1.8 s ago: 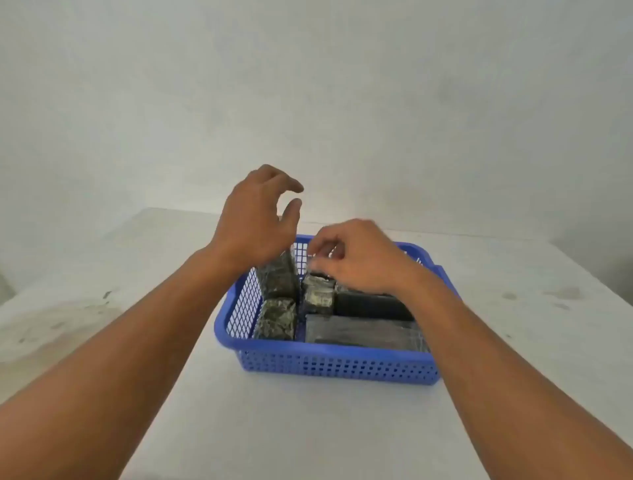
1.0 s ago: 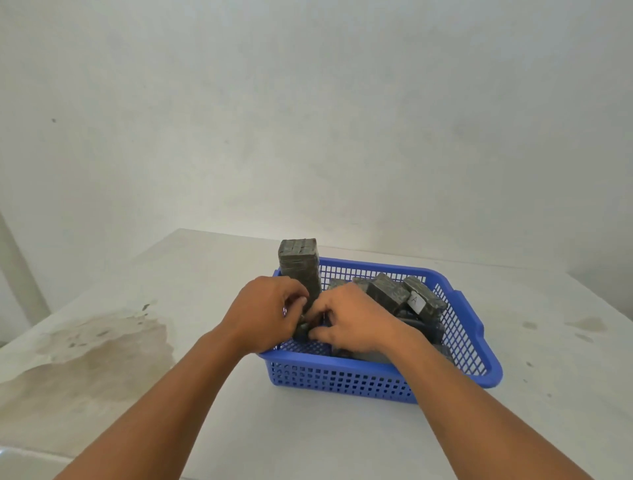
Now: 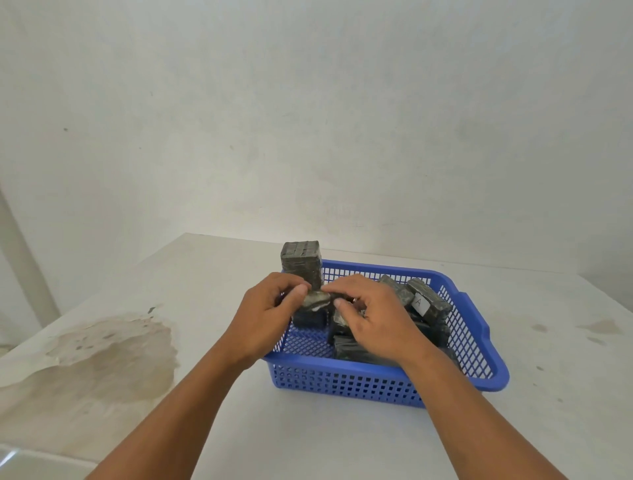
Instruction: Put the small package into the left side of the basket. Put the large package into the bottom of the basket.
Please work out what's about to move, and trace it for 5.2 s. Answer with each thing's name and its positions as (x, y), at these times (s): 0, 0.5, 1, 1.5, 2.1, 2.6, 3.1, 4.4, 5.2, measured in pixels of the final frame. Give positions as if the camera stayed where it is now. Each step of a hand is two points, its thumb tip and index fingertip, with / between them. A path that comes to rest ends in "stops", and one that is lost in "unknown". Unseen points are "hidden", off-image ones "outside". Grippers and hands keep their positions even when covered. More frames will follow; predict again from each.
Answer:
small dark wrapped package labeled A: (315, 301) (311, 305) (302, 346) (309, 351) (311, 353) stops
large flat black package labeled A: (374, 354) (374, 354) (374, 354) (374, 354) (391, 355) (410, 333) (396, 304) (412, 297) (396, 329)
left hand: (303, 286)/(312, 285) (297, 288)/(302, 281) (281, 282)/(289, 268) (300, 300)/(302, 275) (349, 330)/(341, 338) (353, 306)/(354, 307) (342, 290)/(341, 262) (341, 302)/(347, 286) (343, 296)/(350, 285)
right hand: (338, 299)/(321, 286) (323, 316)/(322, 284) (317, 352)/(313, 333) (320, 357)/(313, 339) (429, 371)/(407, 342) (438, 353)/(422, 309) (446, 302)/(454, 268) (483, 294)/(467, 287) (430, 358)/(415, 317)

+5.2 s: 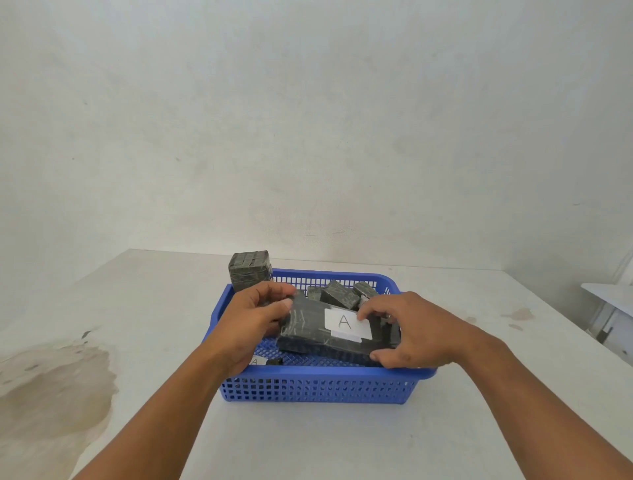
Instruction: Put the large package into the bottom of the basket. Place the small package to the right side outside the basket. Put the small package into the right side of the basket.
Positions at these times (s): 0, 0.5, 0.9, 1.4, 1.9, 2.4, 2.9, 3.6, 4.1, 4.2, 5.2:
large flat black package labeled A: (338, 330) (344, 351) (339, 357) stops
small black box package labeled A: (340, 294) (340, 294) (340, 294) (341, 298) (337, 292) (377, 252) (434, 281) (441, 344) stops
left hand: (289, 302)/(295, 291) (290, 310)/(297, 306) (293, 311)/(300, 306) (311, 294)/(314, 284) (315, 279)/(316, 267) (334, 273)/(334, 257) (352, 292)/(354, 269) (348, 299)/(350, 274) (344, 284)/(347, 261) (334, 286)/(339, 266) (335, 332)/(338, 322)
right hand: (370, 354)/(357, 317) (377, 359)/(357, 337) (372, 367)/(352, 352) (350, 301)/(348, 295) (334, 298)/(335, 280) (370, 258)/(379, 244) (426, 297)/(426, 263) (451, 358)/(428, 325) (377, 292)/(377, 278) (370, 299)/(372, 282) (387, 300)/(374, 288)

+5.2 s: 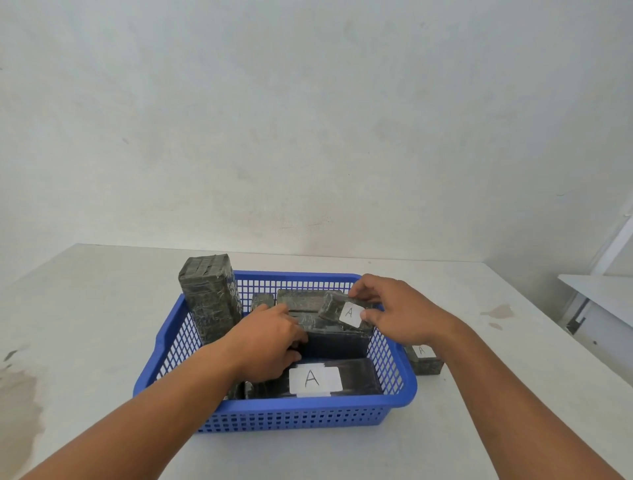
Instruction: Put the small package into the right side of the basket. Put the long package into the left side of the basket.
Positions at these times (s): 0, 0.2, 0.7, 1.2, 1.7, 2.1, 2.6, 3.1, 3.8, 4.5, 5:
small dark wrapped package labeled A: (344, 313) (343, 326) (341, 328) (343, 343) (342, 344) (341, 347) (341, 348) (319, 358) stops
long dark wrapped package labeled A: (211, 297) (211, 297) (211, 297) (211, 297) (211, 297) (211, 297) (211, 297) (214, 305) (215, 293) (231, 268) (235, 259)
left hand: (305, 347)/(310, 333) (317, 342)/(320, 314) (330, 340)/(325, 308) (313, 367)/(326, 298) (311, 373)/(326, 299) (309, 374)/(326, 301) (293, 316)/(301, 278) (220, 287)/(198, 251) (228, 263)/(210, 234) (216, 263)/(223, 241) (205, 262)/(219, 239)
right hand: (363, 310)/(349, 296) (362, 315)/(344, 307) (348, 337)/(335, 309) (352, 345)/(339, 318) (352, 344)/(334, 318) (350, 347)/(325, 325) (344, 347)/(327, 316) (267, 300)/(258, 289) (223, 313)/(241, 277) (263, 280)/(255, 260) (239, 286)/(255, 259)

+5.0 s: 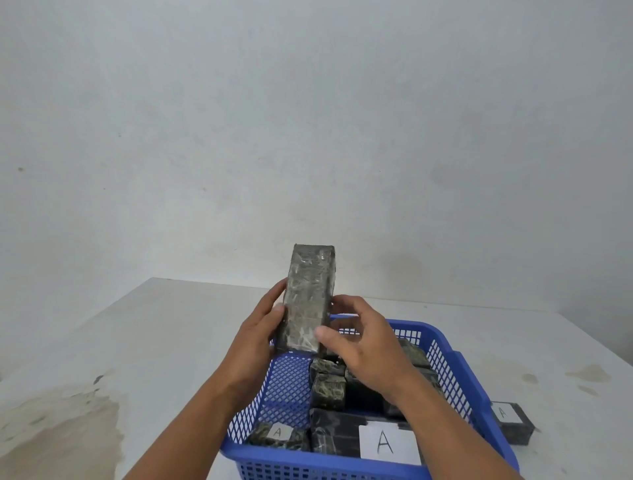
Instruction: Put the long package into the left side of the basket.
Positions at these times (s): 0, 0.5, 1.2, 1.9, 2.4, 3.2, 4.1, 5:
long dark wrapped package labeled A: (309, 299) (312, 305) (309, 313) (319, 310) (314, 308) (301, 332) (279, 368) (284, 376)
left hand: (280, 300)/(293, 278) (294, 307)/(297, 292) (290, 308)/(290, 282) (305, 346)/(297, 296) (284, 319)/(269, 282) (274, 305)/(272, 281) (270, 345)/(275, 320) (289, 360)/(281, 340)
right hand: (314, 326)/(325, 299) (311, 339)/(336, 282) (340, 306)/(327, 293) (339, 321)/(377, 263) (330, 329)/(355, 279) (319, 337)/(315, 310) (265, 390)/(289, 368) (286, 416)/(306, 408)

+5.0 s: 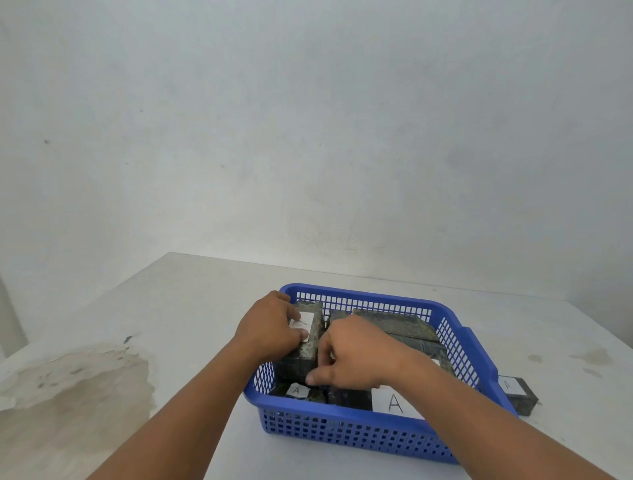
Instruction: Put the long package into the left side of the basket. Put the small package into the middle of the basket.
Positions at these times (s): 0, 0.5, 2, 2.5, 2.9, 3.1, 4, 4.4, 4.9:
long dark wrapped package labeled A: (302, 341) (300, 342) (327, 359) stops
small dark wrapped cube package: hidden hidden (343, 356) (348, 335) (355, 311) (346, 309) (358, 300) (351, 305) (343, 350)
left hand: (307, 328)/(298, 311) (305, 330)/(298, 311) (334, 307)/(342, 303) (329, 305)/(337, 293) (351, 322)/(353, 281) (344, 301)/(347, 286) (360, 322)/(350, 269) (344, 311)/(347, 286) (313, 287)/(324, 280)
right hand: (305, 375)/(323, 370) (310, 398)/(324, 380) (343, 361)/(343, 345) (356, 335)/(354, 320) (369, 299)/(363, 302) (368, 304)/(363, 285) (357, 309)/(368, 289) (353, 319)/(358, 285) (348, 360)/(347, 337)

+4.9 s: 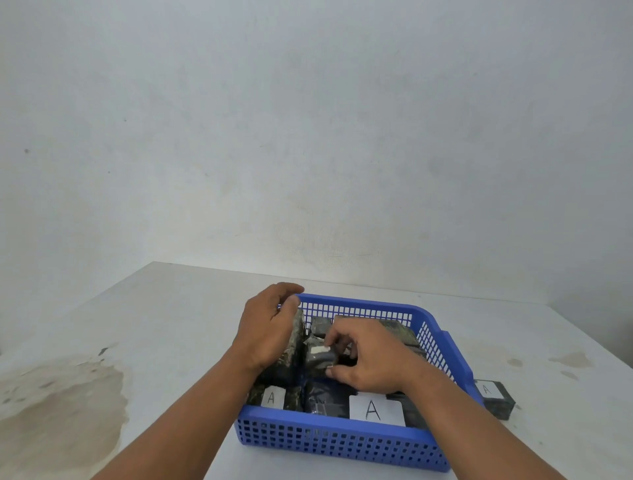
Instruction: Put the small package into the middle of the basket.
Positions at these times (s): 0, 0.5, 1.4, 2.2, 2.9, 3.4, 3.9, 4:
small dark wrapped cube package: (319, 356) (312, 368) stops
small dark wrapped cube package: (321, 348) (321, 348) (317, 341) (319, 309) (319, 298) (323, 302) (321, 298) (319, 296)
left hand: (291, 294)/(303, 287) (295, 299)/(306, 288) (298, 303)/(306, 293) (309, 314)/(315, 297) (309, 308)/(313, 272) (312, 304)/(306, 274) (315, 308)/(319, 275) (315, 306)/(312, 274)
right hand: (326, 367)/(325, 343) (328, 362)/(315, 363) (333, 350)/(335, 348) (332, 309)/(325, 296) (331, 303)/(328, 294) (325, 314)/(321, 282) (327, 296)/(334, 293) (329, 298)/(335, 289)

